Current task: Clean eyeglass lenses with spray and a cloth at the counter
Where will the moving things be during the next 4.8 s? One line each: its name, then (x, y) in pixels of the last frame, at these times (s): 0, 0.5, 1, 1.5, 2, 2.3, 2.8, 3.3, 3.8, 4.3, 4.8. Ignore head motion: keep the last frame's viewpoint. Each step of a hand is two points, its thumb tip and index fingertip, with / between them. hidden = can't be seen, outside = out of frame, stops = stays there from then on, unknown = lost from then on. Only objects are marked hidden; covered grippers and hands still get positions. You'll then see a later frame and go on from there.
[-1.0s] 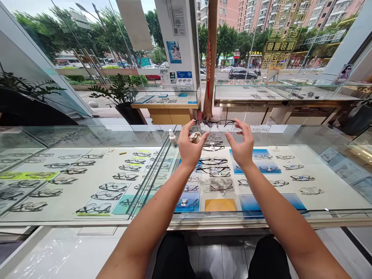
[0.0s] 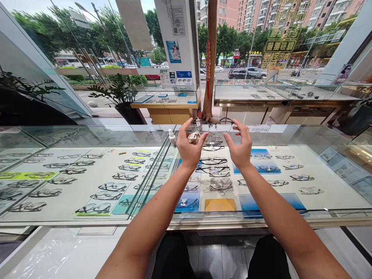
black thin-framed eyeglasses: (213, 123) (213, 125) (213, 124) (213, 125) (213, 126) (213, 128) (213, 128) (213, 130) (216, 136) (216, 137) (213, 132)
left hand: (209, 132)/(192, 119) (209, 132)/(193, 120) (208, 133)/(192, 120) (209, 134)/(194, 120) (210, 134)/(196, 121) (211, 135)/(197, 121) (211, 135)/(196, 123) (210, 134)/(198, 120) (214, 143)/(210, 123) (214, 142)/(210, 121) (221, 139)/(219, 140)
right hand: (226, 134)/(231, 119) (225, 135)/(231, 119) (232, 130)/(230, 121) (233, 127)/(230, 124) (234, 127)/(230, 127) (233, 127)/(231, 128) (233, 127)/(231, 128) (232, 128)/(230, 130) (218, 139)/(220, 142) (219, 140)/(222, 141) (219, 138)/(217, 139)

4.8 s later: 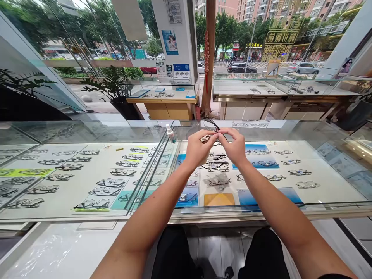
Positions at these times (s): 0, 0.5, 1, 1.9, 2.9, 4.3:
black thin-framed eyeglasses: (212, 127) (216, 132) (215, 137) (216, 150) (212, 151) (212, 151)
black eyeglasses with red accents: (212, 143) (212, 143) (212, 143) (212, 143) (213, 143) (216, 125)
left hand: (220, 134)/(218, 136) (209, 133)/(210, 135) (205, 137)/(207, 138) (209, 149)/(212, 149) (198, 143)/(196, 142) (200, 120)/(198, 125)
right hand: (218, 133)/(216, 134) (223, 128)/(223, 130) (221, 132)/(223, 136) (228, 150)/(226, 152) (227, 143)/(226, 144) (229, 123)/(228, 125)

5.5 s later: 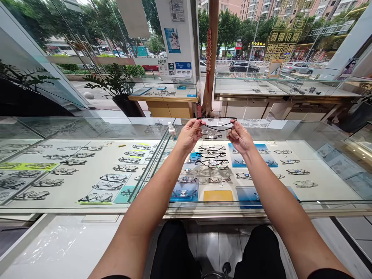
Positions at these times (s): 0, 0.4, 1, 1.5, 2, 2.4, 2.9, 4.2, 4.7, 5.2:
black eyeglasses with red accents: (217, 122) (216, 123) (217, 124) (221, 120) (227, 124) (233, 127) (228, 130) (215, 132) stops
small white spray bottle: (172, 131) (172, 131) (172, 131) (172, 131) (172, 131) (172, 131) (170, 130) (202, 136) (202, 135) (204, 138)
left hand: (202, 119)/(199, 122) (200, 117)/(198, 121) (200, 117)/(199, 124) (206, 124)/(206, 126) (223, 137)/(221, 139) (212, 132)/(213, 134) (181, 133)/(172, 127) (207, 124)/(202, 141) (207, 125)/(201, 142) unknown
right hand: (233, 120)/(230, 122) (234, 122)/(231, 125) (235, 118)/(235, 125) (239, 117)/(241, 120) (228, 121)/(228, 121) (231, 121)/(232, 123) (226, 127)/(225, 129) (211, 137)/(212, 141) stops

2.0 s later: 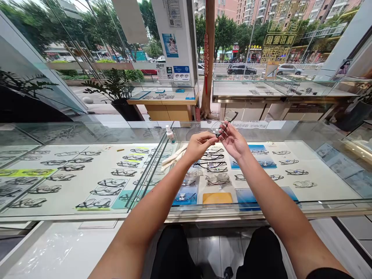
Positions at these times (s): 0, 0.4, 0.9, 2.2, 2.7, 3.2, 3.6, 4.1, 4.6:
black eyeglasses with red accents: (224, 126) (230, 129) (225, 132) (212, 134) (211, 135) (211, 134) (219, 132) stops
small white spray bottle: (170, 134) (170, 134) (168, 133) (198, 138) (199, 138) (200, 140) (202, 143) (188, 131) (170, 131)
left hand: (220, 139)/(219, 141) (210, 135)/(210, 136) (179, 136)/(170, 130) (205, 126)/(200, 143) (205, 127)/(199, 144) unknown
right hand: (225, 123)/(226, 123) (228, 122)/(229, 125) (223, 129)/(222, 130) (209, 140)/(210, 143) (208, 141)/(209, 145) (208, 141)/(210, 144) (216, 133)/(214, 135) stops

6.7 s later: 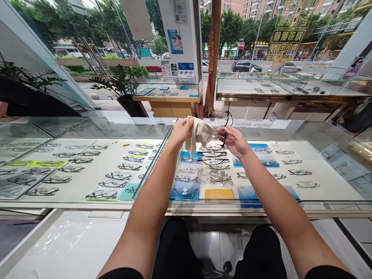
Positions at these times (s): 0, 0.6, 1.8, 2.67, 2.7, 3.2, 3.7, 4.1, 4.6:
black eyeglasses with red accents: (226, 129) (227, 128) (225, 130) (227, 127) (227, 127) (228, 125) (230, 125) (232, 124) (233, 123)
beige cleaning cloth: (198, 134) (209, 136) (203, 137) (211, 141) (211, 141) (212, 144) (213, 144) (217, 141) (220, 141)
left hand: (196, 116)/(195, 125) (199, 114)/(198, 123) (199, 114)/(199, 124) (211, 122)/(205, 130) (211, 122)/(205, 130) (216, 128)/(217, 131) (214, 136)/(215, 134) (209, 134)/(212, 133) (213, 143)/(219, 137)
right hand: (223, 128)/(222, 130) (225, 127)/(224, 128) (223, 129)/(222, 130) (224, 127)/(223, 129) (224, 128)/(222, 129) (224, 126)/(223, 127) (227, 124)/(226, 125) (228, 122)/(228, 124) (229, 122)/(230, 123)

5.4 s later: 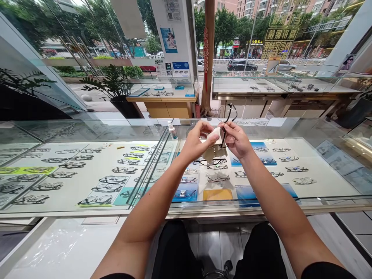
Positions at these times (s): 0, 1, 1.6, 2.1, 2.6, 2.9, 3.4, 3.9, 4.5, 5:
black eyeglasses with red accents: (227, 124) (225, 125) (225, 124) (225, 124) (223, 125) (222, 125) (219, 127) (222, 126) (219, 126) (218, 126)
left hand: (220, 135)/(213, 133) (224, 143)/(223, 139) (225, 139)/(219, 137) (225, 139)/(219, 137) (224, 144)/(224, 138) (226, 139)/(223, 135) (218, 129)/(219, 135) (225, 142)/(223, 139) (226, 138)/(220, 137) (221, 133)/(219, 134)
right hand: (223, 125)/(224, 127) (222, 127)/(222, 129) (223, 125)/(223, 127) (224, 125)/(224, 127) (222, 127)/(222, 129) (221, 127)/(220, 129) (218, 129)/(217, 131) (222, 125)/(219, 128) (219, 127)/(221, 131) (217, 130)/(220, 131)

